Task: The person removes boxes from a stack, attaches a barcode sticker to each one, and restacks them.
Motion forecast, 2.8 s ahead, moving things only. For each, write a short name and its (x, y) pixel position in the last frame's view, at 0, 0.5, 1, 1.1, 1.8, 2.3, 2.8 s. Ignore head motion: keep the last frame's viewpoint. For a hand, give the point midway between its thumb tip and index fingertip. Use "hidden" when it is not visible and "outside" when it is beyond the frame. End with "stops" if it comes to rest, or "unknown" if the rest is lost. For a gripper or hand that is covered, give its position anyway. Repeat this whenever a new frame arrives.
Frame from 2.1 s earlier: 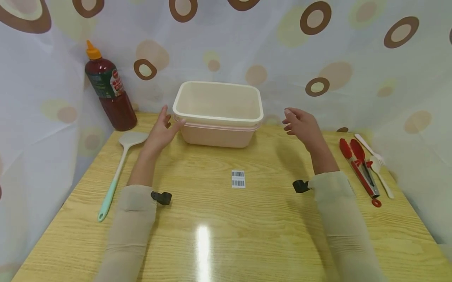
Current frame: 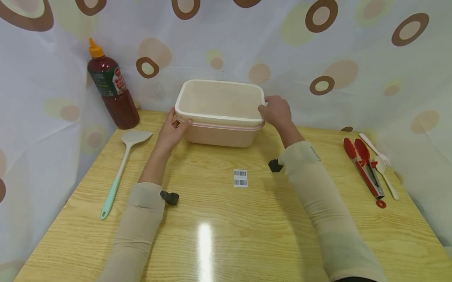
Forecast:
right hand: (266, 105) (266, 102) (266, 105) (265, 103) (264, 97) (263, 97) (265, 87)

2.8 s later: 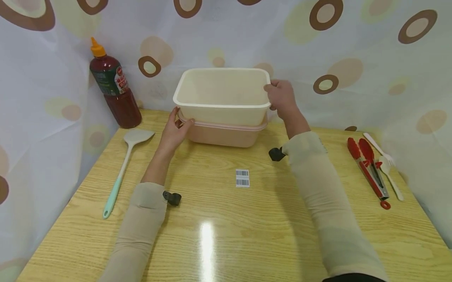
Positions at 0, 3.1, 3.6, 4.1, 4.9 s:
cream plastic box: (222, 96) hidden (313, 123) (309, 121) (307, 119)

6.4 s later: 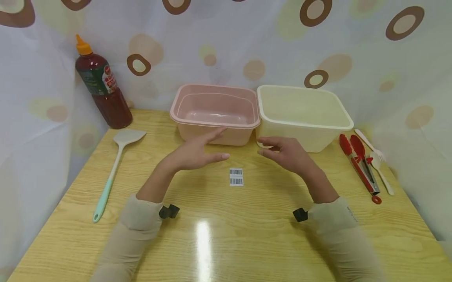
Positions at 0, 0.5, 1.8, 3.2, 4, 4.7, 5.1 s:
barcode sticker: (236, 181) (236, 181) (234, 174) (230, 143) stops
white sticker backing sheet: (236, 176) (236, 176) (235, 173) (230, 145) stops
left hand: (233, 139) (229, 152) (234, 162) (231, 147) (232, 141) stops
right hand: (262, 146) (244, 170) (242, 172) (240, 138) stops

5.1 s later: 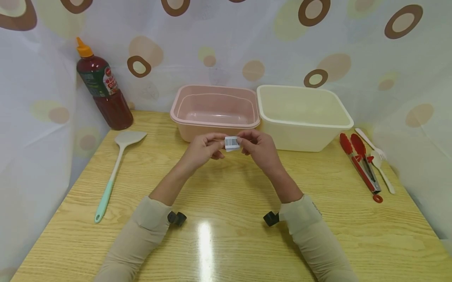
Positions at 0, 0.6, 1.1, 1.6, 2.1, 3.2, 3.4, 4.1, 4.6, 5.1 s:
barcode sticker: (232, 143) (231, 144) (231, 142) (233, 139) (234, 140) (230, 143) (227, 144) (217, 143) (214, 142) (207, 139)
white sticker backing sheet: (232, 146) (232, 151) (231, 154) (231, 156) (229, 163) (229, 177) stops
left hand: (231, 140) (231, 146) (231, 149) (232, 154) (230, 161) (227, 146) (225, 145) (216, 143) (213, 141) (207, 139)
right hand: (242, 139) (241, 139) (242, 139) (243, 137) (243, 137) (241, 140) (238, 142) (228, 141) (224, 142) (218, 139)

